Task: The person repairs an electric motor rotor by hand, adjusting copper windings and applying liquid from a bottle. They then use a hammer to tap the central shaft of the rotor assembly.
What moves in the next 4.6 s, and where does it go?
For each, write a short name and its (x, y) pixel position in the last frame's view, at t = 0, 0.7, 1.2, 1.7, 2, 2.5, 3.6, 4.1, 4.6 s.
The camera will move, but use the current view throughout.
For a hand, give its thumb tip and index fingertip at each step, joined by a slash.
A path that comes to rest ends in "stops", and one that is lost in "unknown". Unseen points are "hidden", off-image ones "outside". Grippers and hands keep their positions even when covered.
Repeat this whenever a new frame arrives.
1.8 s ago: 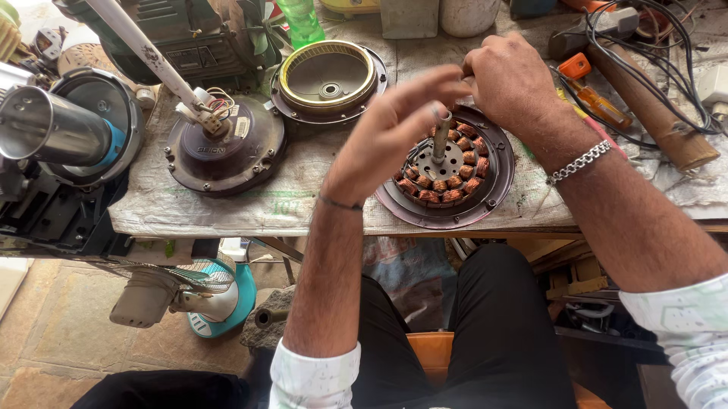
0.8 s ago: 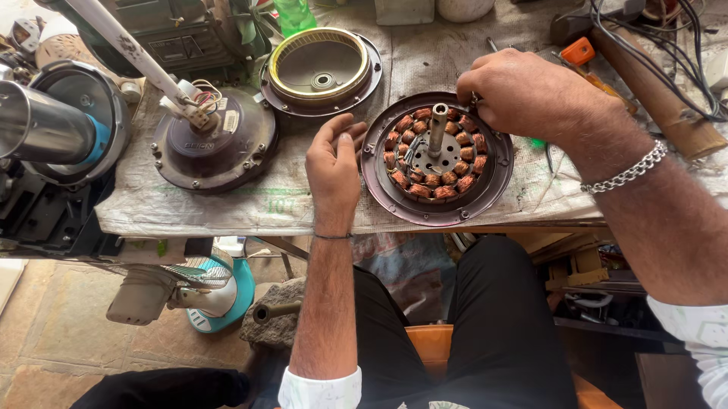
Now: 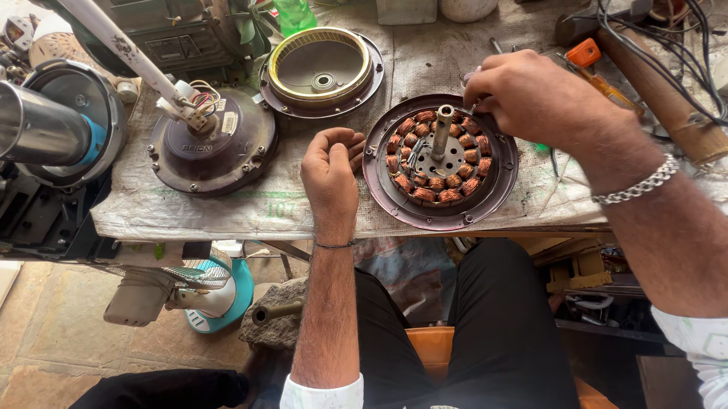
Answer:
left hand: (339, 143)/(352, 133) (339, 144)/(354, 134) (339, 145)/(354, 136) (340, 146)/(355, 135) (340, 146)/(355, 135) (340, 145)/(356, 135) (342, 146)/(358, 136) (342, 144)/(357, 134) (365, 143)/(365, 135)
right hand: (476, 112)/(467, 104) (480, 122)/(465, 109) (476, 115)/(469, 103) (471, 106)/(475, 98) (481, 108)/(470, 102) (475, 111)/(465, 96) (482, 72)/(468, 70) (466, 79)/(451, 63) (438, 135)/(421, 119)

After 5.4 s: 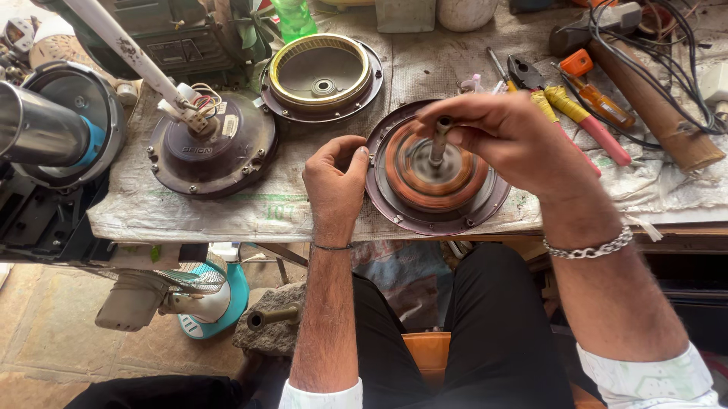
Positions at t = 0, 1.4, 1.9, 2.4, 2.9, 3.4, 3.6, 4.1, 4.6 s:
left hand: (361, 148)/(362, 141) (411, 158)/(393, 119) (433, 211)/(404, 128) (428, 208)/(388, 119) (427, 207)/(384, 116) (415, 201)/(387, 117) (426, 201)/(401, 130) (434, 181)/(430, 169) (433, 169)/(431, 163)
right hand: (439, 140)/(430, 123) (440, 141)/(428, 126) (434, 145)/(424, 128) (462, 192)/(458, 159) (451, 172)/(451, 164) (454, 170)/(448, 163) (449, 170)/(449, 160) (471, 162)/(455, 150) (472, 171)/(468, 143)

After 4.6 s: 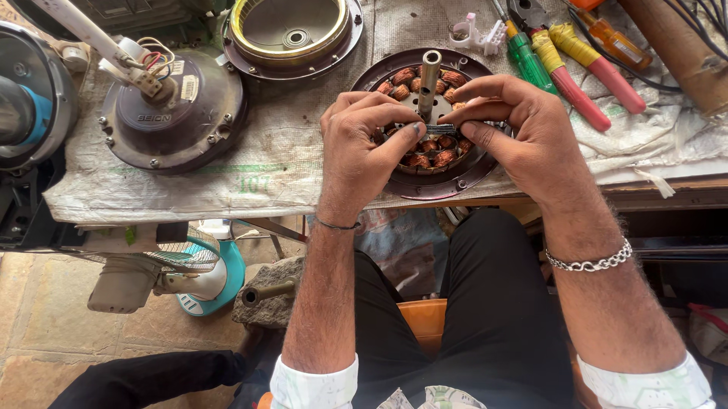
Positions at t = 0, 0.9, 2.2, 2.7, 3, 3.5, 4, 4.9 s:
left hand: (421, 128)/(419, 123) (435, 131)/(428, 116) (430, 167)/(431, 158) (439, 167)/(432, 163) (429, 174)/(423, 170) (419, 165)/(416, 164) (420, 168)/(394, 140) (428, 175)/(407, 157)
right hand: (464, 129)/(459, 96) (464, 143)/(477, 104) (469, 140)/(492, 100) (468, 140)/(489, 102) (468, 142)/(489, 102) (466, 143)/(486, 106) (447, 156)/(445, 135) (461, 142)/(456, 134)

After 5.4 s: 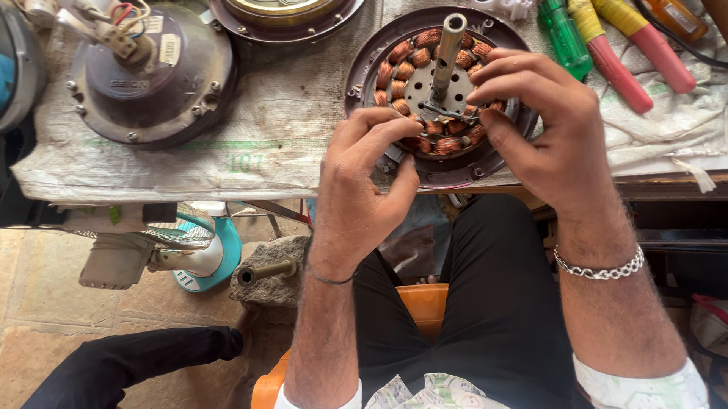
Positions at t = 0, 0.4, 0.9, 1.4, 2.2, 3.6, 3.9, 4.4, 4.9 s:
left hand: (411, 162)/(418, 132) (431, 154)/(407, 98) (446, 156)/(446, 130) (436, 142)/(437, 135) (434, 156)/(418, 113) (423, 158)/(414, 116) (417, 159)/(406, 122) (445, 160)/(428, 110) (445, 150)/(429, 111)
right hand: (481, 114)/(476, 98) (464, 153)/(454, 134) (461, 160)/(464, 143) (460, 151)/(469, 125) (463, 151)/(469, 124) (476, 153)/(463, 139) (486, 140)/(475, 130) (481, 146)/(479, 129) (471, 153)/(471, 134)

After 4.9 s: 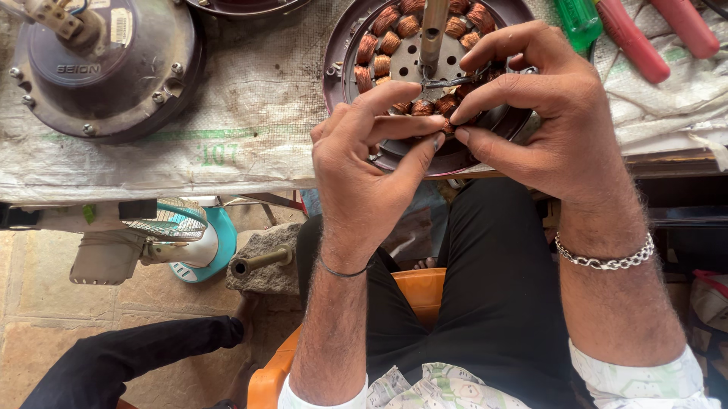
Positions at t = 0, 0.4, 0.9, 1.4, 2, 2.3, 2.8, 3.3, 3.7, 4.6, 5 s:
left hand: (436, 135)/(416, 92) (422, 138)/(409, 97) (440, 130)/(434, 72) (443, 122)/(438, 27) (438, 128)/(450, 74) (429, 138)/(428, 65) (431, 133)/(418, 70) (435, 139)/(418, 76) (430, 139)/(418, 73) (367, 130)/(341, 53) (392, 137)/(342, 50)
right hand: (465, 137)/(464, 116) (463, 138)/(463, 115) (463, 136)/(464, 112) (465, 134)/(466, 115) (454, 138)/(457, 117) (458, 144)/(463, 128) (462, 125)/(464, 117) (466, 145)/(471, 134) (476, 130)/(479, 117) (472, 115)/(492, 86) (482, 121)/(486, 98)

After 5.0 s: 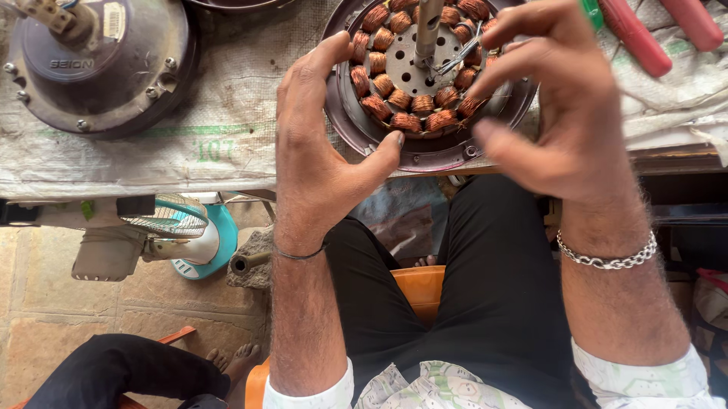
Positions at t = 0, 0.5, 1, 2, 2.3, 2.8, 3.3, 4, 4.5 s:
left hand: (390, 138)/(340, 49) (393, 139)/(342, 51) (388, 138)/(337, 51) (381, 131)/(340, 47) (379, 128)/(340, 46) (368, 128)/(337, 47) (364, 128)/(338, 49) (358, 125)/(341, 43) (368, 127)/(342, 41)
right hand: (481, 121)/(485, 97) (459, 125)/(475, 104) (501, 76)/(512, 61) (515, 101)/(520, 52) (508, 103)/(507, 63) (491, 98)/(499, 83) (491, 117)/(480, 76) (477, 112)/(468, 98) (480, 93)/(467, 86)

